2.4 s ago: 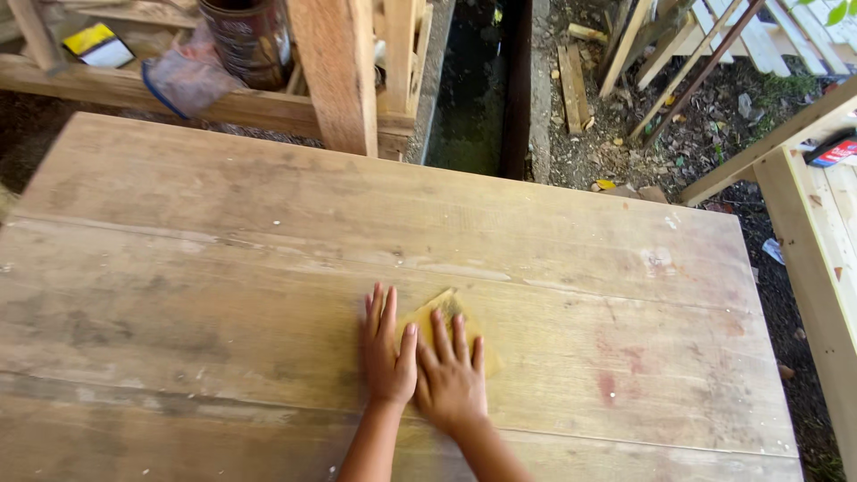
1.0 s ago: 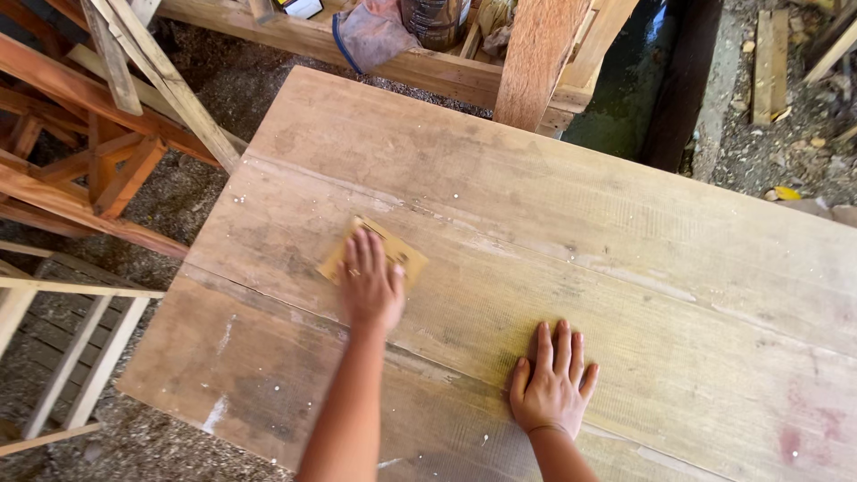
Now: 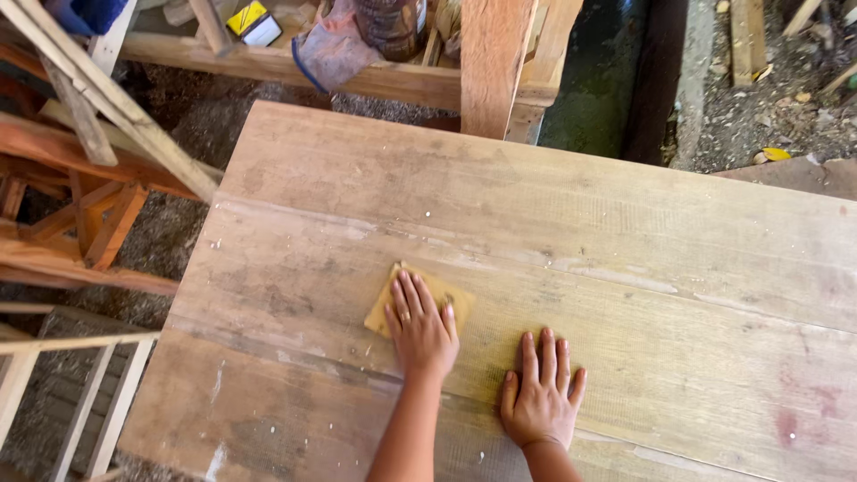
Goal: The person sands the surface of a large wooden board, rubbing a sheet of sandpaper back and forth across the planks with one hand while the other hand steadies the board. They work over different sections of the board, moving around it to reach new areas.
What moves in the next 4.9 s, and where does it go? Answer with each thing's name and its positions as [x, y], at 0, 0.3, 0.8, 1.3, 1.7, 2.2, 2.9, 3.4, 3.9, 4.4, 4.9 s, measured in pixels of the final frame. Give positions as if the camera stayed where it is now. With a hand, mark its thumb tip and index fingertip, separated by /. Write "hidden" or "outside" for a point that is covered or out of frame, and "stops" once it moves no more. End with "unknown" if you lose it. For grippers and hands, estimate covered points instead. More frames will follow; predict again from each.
yellow sandpaper sheet: [419, 305] [407, 231] [438, 372] [432, 185] [459, 346] [479, 230] [441, 316] [609, 474] outside outside [563, 461]
left hand: [448, 300]/[412, 269] [439, 229]/[422, 194] [470, 376]/[459, 336] [464, 185]/[455, 154] [495, 364]/[488, 324] [508, 240]/[503, 209] [473, 331]/[467, 295] outside outside outside [534, 467]/[562, 433]
right hand: [512, 375]/[530, 334] [513, 374]/[532, 332] [505, 375]/[525, 334] [506, 383]/[530, 346] [504, 386]/[527, 346] [508, 389]/[531, 346] [513, 363]/[535, 323] outside/[725, 452] outside outside outside/[556, 435]

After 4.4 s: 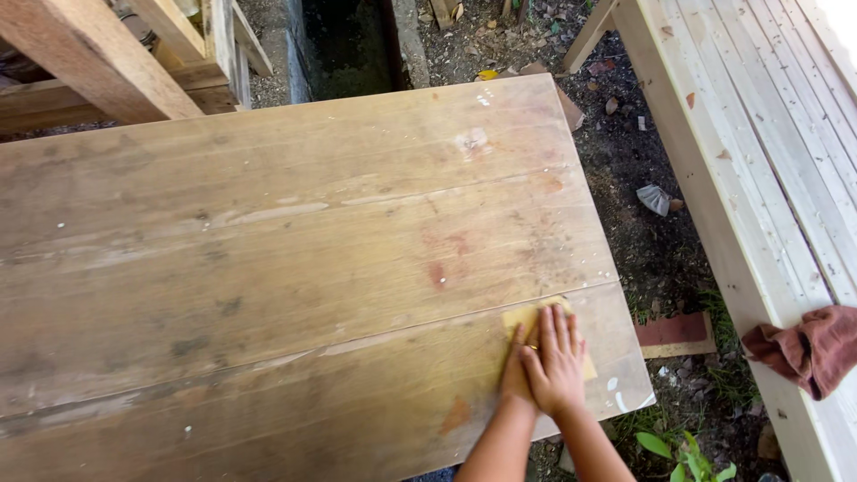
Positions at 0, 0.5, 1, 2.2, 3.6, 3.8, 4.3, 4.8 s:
yellow sandpaper sheet: [546, 339] [312, 380] [125, 456] outside [122, 402] [91, 395] [34, 380] [41, 401]
left hand: [571, 357]/[579, 310] [307, 400]/[320, 358] [198, 449]/[156, 417] outside [159, 369]/[101, 368] [124, 361]/[67, 360] [64, 344]/[4, 351] [75, 370]/[21, 370]
right hand: [521, 346]/[547, 304] [275, 422]/[282, 360] outside/[69, 454] outside [158, 365]/[141, 331] [164, 332]/[145, 296] [176, 334]/[157, 302] [181, 336]/[160, 304]

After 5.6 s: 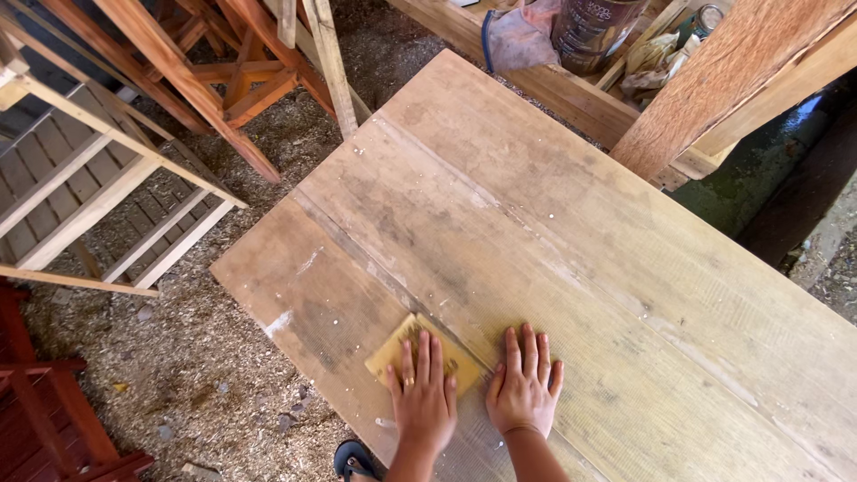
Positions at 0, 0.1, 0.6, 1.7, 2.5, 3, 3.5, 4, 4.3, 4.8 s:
yellow sandpaper sheet: [423, 360] [418, 306] [414, 227] [418, 273] [483, 346] [487, 334] [369, 228] [343, 195] [385, 274] [348, 263]
left hand: [453, 370]/[431, 331] [448, 317]/[430, 281] [448, 231]/[429, 196] [450, 283]/[439, 244] [353, 272]/[352, 229] [344, 272]/[341, 235] [355, 262]/[356, 226] [366, 257]/[372, 225] [362, 260]/[366, 229] [310, 268]/[310, 234]
right hand: [501, 366]/[514, 329] [502, 371]/[514, 333] [499, 384]/[515, 345] [495, 383]/[511, 346] [497, 400]/[497, 356] [462, 332]/[488, 299] [333, 229]/[348, 197] [309, 190]/[318, 161] [350, 253]/[356, 224] [322, 265]/[337, 230]

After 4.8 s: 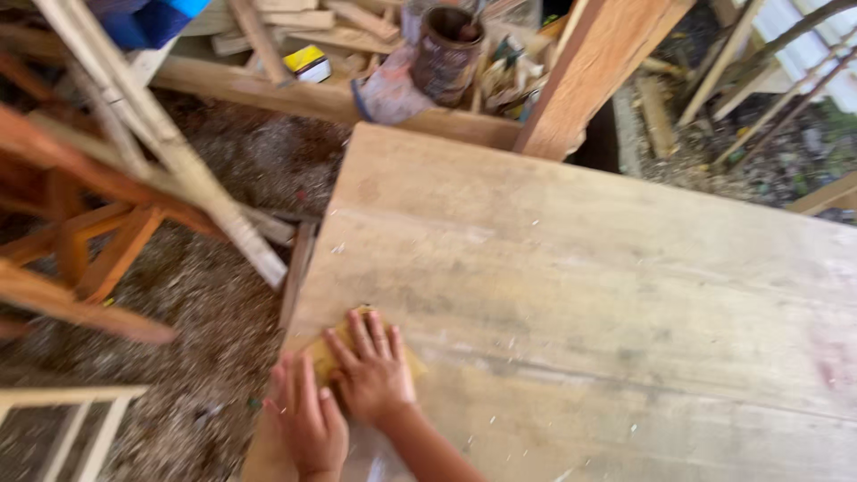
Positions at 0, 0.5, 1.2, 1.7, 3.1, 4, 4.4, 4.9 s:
yellow sandpaper sheet: [362, 353] [320, 404] [502, 444] [391, 325] [405, 308] [442, 314] [457, 305] [455, 293]
left hand: [328, 382]/[309, 346] [267, 416]/[242, 383] [360, 374]/[343, 335] [349, 392]/[334, 353] stops
right hand: [335, 372]/[332, 328] [285, 430]/[276, 380] [456, 460]/[474, 417] [347, 339]/[361, 292] [375, 324]/[379, 282] [415, 325]/[417, 290] [429, 314]/[437, 278] [424, 301]/[438, 265]

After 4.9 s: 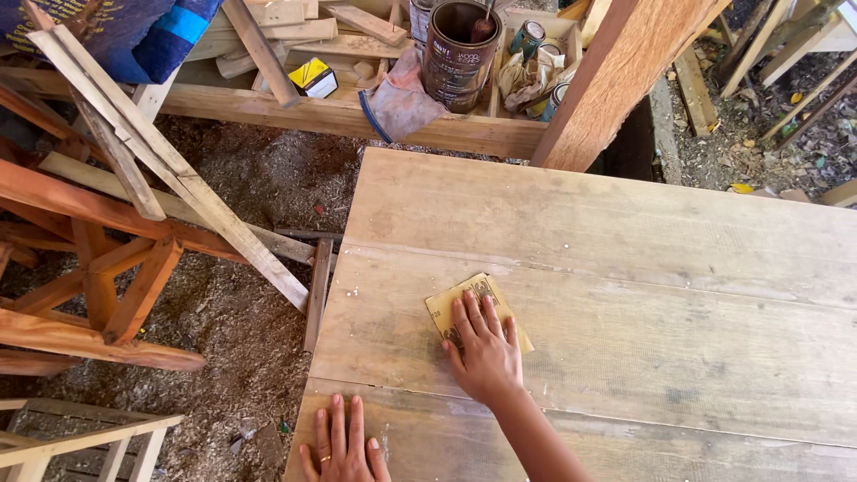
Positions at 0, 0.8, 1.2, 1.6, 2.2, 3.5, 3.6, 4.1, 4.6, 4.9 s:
yellow sandpaper sheet: [478, 323] [470, 284] [397, 327] [421, 376] [374, 298] outside outside outside outside outside
left hand: [372, 431]/[354, 393] [376, 434]/[356, 393] [378, 435]/[357, 393] [377, 428]/[352, 387] [378, 427]/[354, 388] [346, 434]/[351, 382] [353, 420]/[363, 370] outside/[488, 471] outside/[590, 476] outside/[577, 471]
right hand: [445, 334]/[457, 293] [438, 300]/[449, 262] [371, 356]/[366, 313] [394, 414]/[385, 366] [346, 322]/[341, 284] outside/[374, 448] [275, 477]/[318, 423] outside outside outside

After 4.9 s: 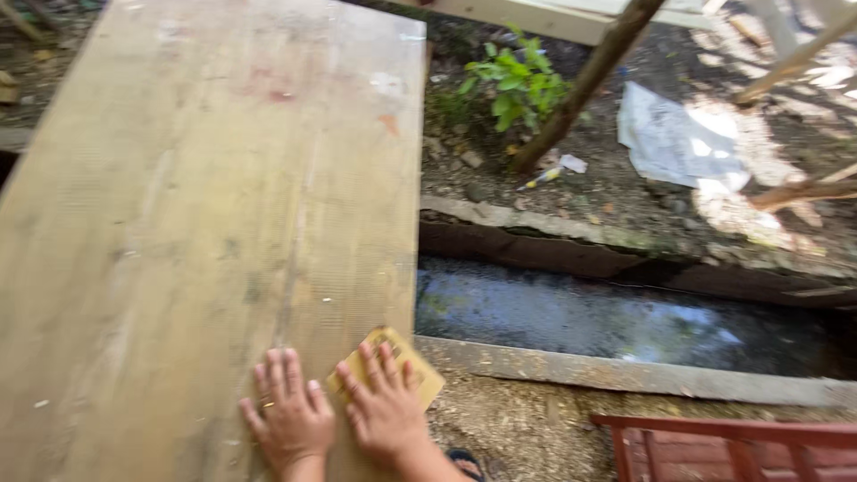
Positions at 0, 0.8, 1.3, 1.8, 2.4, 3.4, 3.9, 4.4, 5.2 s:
yellow sandpaper sheet: [386, 374] [378, 377] [351, 262] [389, 327] [401, 248] [411, 79] [412, 147] [383, 83] [355, 82]
left hand: [312, 381]/[285, 348] [311, 387]/[290, 352] [306, 398]/[286, 362] [299, 399]/[280, 361] [299, 400]/[281, 361] [348, 207]/[326, 179] [350, 209]/[328, 180] [361, 208]/[336, 182] [362, 208]/[339, 178]
right hand: [344, 404]/[340, 359] [337, 410]/[342, 357] [305, 272]/[314, 231] [369, 340]/[406, 309] [389, 249]/[424, 230] [407, 74]/[420, 77] [365, 152]/[381, 123] [334, 90]/[349, 62] [316, 96]/[313, 76]

